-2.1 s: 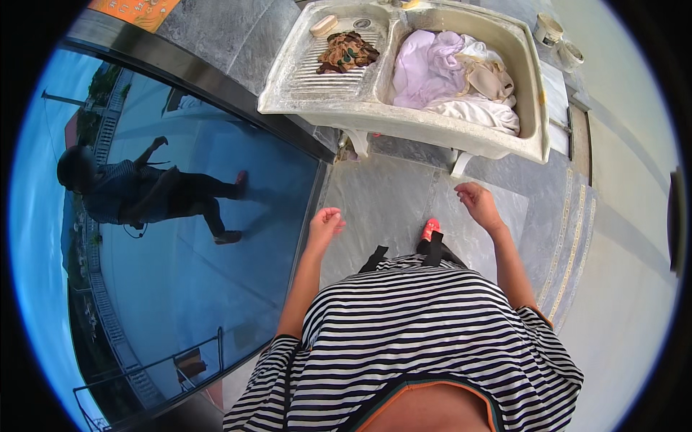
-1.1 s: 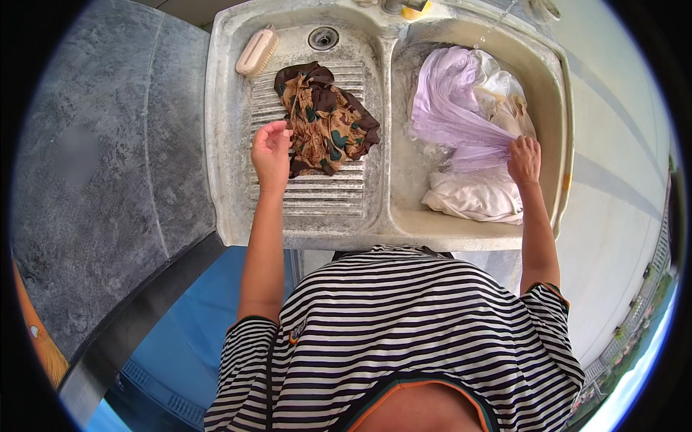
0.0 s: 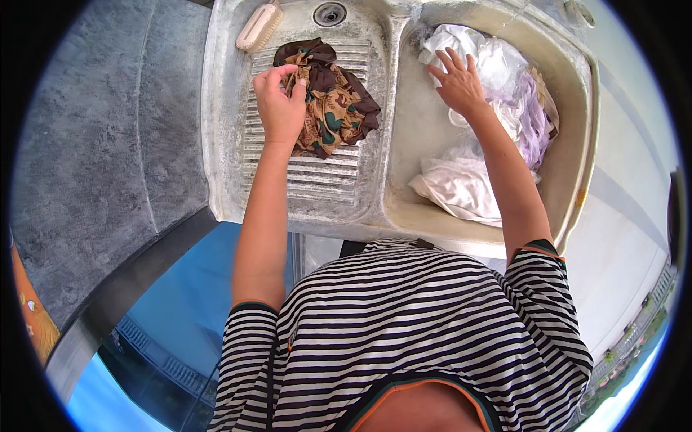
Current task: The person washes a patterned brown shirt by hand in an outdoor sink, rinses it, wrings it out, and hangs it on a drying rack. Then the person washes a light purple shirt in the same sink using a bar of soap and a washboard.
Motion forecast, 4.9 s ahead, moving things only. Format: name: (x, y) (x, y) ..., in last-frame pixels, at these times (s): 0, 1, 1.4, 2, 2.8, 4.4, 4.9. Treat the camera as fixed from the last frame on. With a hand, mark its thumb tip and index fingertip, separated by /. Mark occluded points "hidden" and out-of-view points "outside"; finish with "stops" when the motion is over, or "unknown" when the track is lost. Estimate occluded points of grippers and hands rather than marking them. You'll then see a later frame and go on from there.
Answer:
brown patterned shirt: (328, 99) (324, 126) (321, 107) (330, 94) (331, 97) (428, 110) (431, 122)
white shirt with a logo: (489, 67) (490, 82) stops
left hand: (299, 83)/(291, 70) (324, 84)/(317, 81) (319, 93)/(320, 98) (310, 59)/(312, 68) (306, 65)/(308, 66) (438, 149)/(434, 121) (402, 86)/(427, 94)
right hand: (451, 83)/(440, 68) (321, 86)/(322, 83) (323, 95)/(329, 89) (315, 53)/(324, 58) (310, 60)/(321, 57) (438, 121)/(433, 99) (390, 160)/(399, 151)

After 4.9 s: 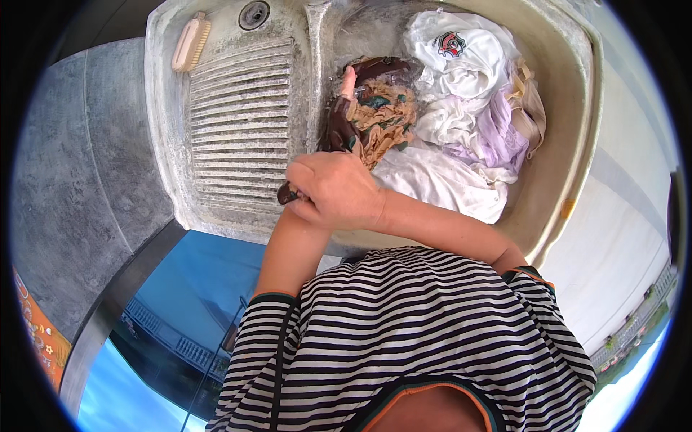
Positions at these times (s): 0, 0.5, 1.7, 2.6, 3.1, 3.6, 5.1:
brown patterned shirt: (373, 117) (396, 102) (395, 96) (419, 84) (414, 96) (408, 119) (406, 125)
left hand: (339, 77)/(375, 80) (347, 100)/(358, 103) (353, 99)/(343, 96) (358, 133)/(340, 135) (388, 167)/(389, 143) (384, 155)/(382, 145) (381, 89)/(404, 92)
right hand: (307, 175)/(316, 164) (436, 42)/(457, 29) (433, 55)/(440, 53) (503, 140)/(508, 126) (463, 151)/(464, 132) (372, 73)/(362, 64) (356, 75)/(367, 70)

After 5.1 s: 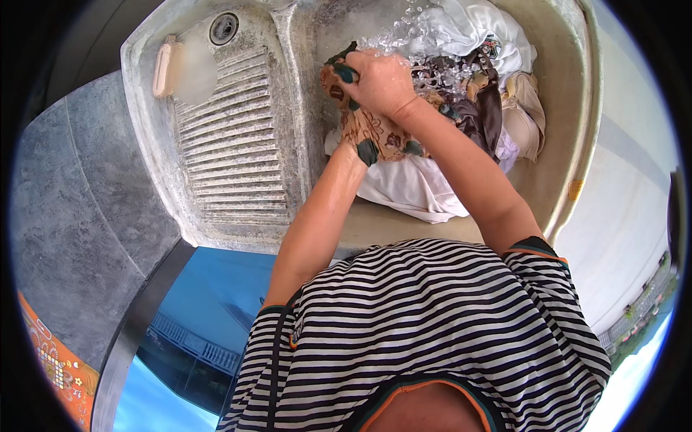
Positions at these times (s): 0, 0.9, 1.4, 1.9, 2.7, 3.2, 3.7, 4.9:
brown patterned shirt: (398, 121) (362, 64) (421, 97) (403, 120) (395, 141) (399, 124) (381, 136) (417, 82)

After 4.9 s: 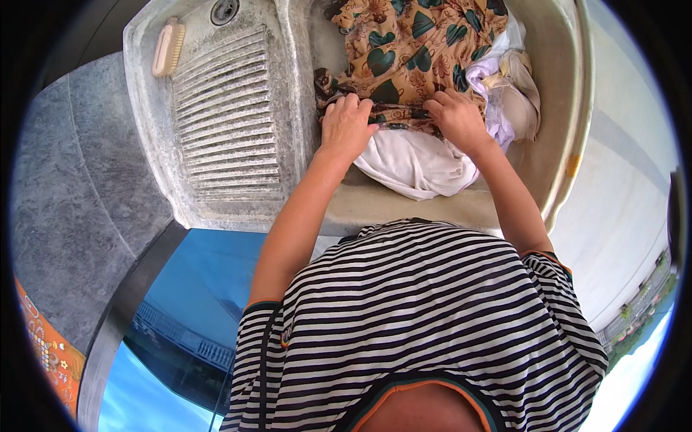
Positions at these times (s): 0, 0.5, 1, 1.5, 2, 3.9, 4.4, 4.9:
brown patterned shirt: (411, 63) (417, 60) (415, 56) (419, 58) (405, 59) outside (382, 12) (386, 12)
left hand: (373, 127)/(369, 105) (385, 110)/(385, 101) (382, 110)/(371, 102) (396, 142)/(381, 130) (311, 149)/(286, 154) unknown
right hand: (434, 113)/(431, 105) (472, 76)/(472, 69) (458, 87)/(461, 81) (408, 143)/(405, 127) (475, 88)/(473, 76) unknown

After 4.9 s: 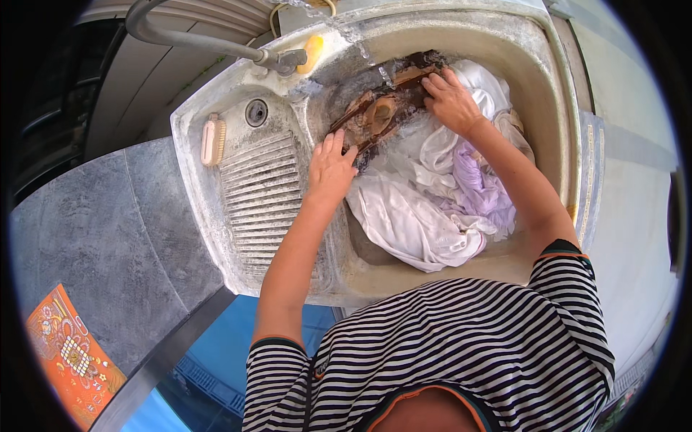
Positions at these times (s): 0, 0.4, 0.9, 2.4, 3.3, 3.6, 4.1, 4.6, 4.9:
brown patterned shirt: (384, 106) (374, 111) (369, 126) (221, 246) (372, 153) (383, 109) (363, 192) (377, 110) (388, 121)
left hand: (356, 172)/(355, 149) (315, 160)/(309, 124) (291, 130)/(318, 119) unknown
right hand: (432, 106)/(433, 103) (464, 95)/(466, 90) (378, 128)/(371, 128) (372, 212)/(339, 109) (338, 139)/(334, 129) (432, 126)/(433, 105) (338, 263)/(326, 251) (432, 127)/(435, 112) (419, 148)/(423, 134)

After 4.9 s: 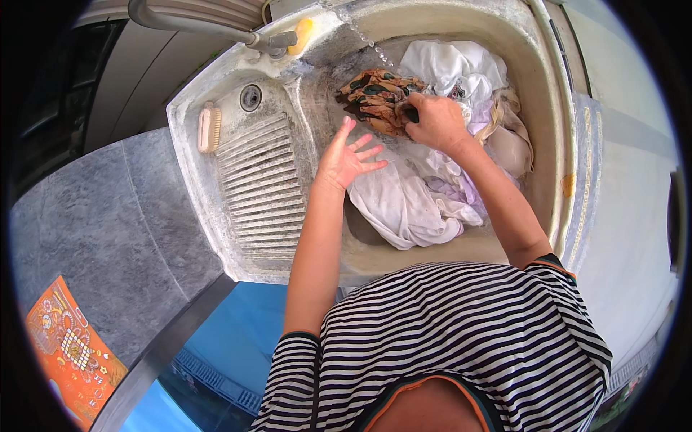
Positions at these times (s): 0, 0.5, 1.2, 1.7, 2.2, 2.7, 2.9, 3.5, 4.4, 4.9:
brown patterned shirt: (378, 100) (369, 112) (405, 75) (420, 78) (405, 104) (401, 223) (397, 208) (380, 209) (384, 240) (383, 223)
left hand: (344, 116)/(350, 123) (348, 100)/(351, 93) (348, 146)/(352, 142) (362, 156)/(367, 154) (390, 124)/(411, 126) (323, 129)/(375, 116) (432, 262)/(398, 152) (425, 276)/(417, 276) (334, 185)/(364, 193) (405, 190)/(400, 206)
right hand: (410, 125)/(414, 112) (384, 84)/(389, 69) (435, 56)/(441, 30) (422, 91)/(421, 72) (452, 98)/(464, 39) (442, 255)/(419, 242) (401, 212)/(393, 168) (396, 173)/(375, 167) (387, 250)/(364, 260) (384, 284)/(374, 278)

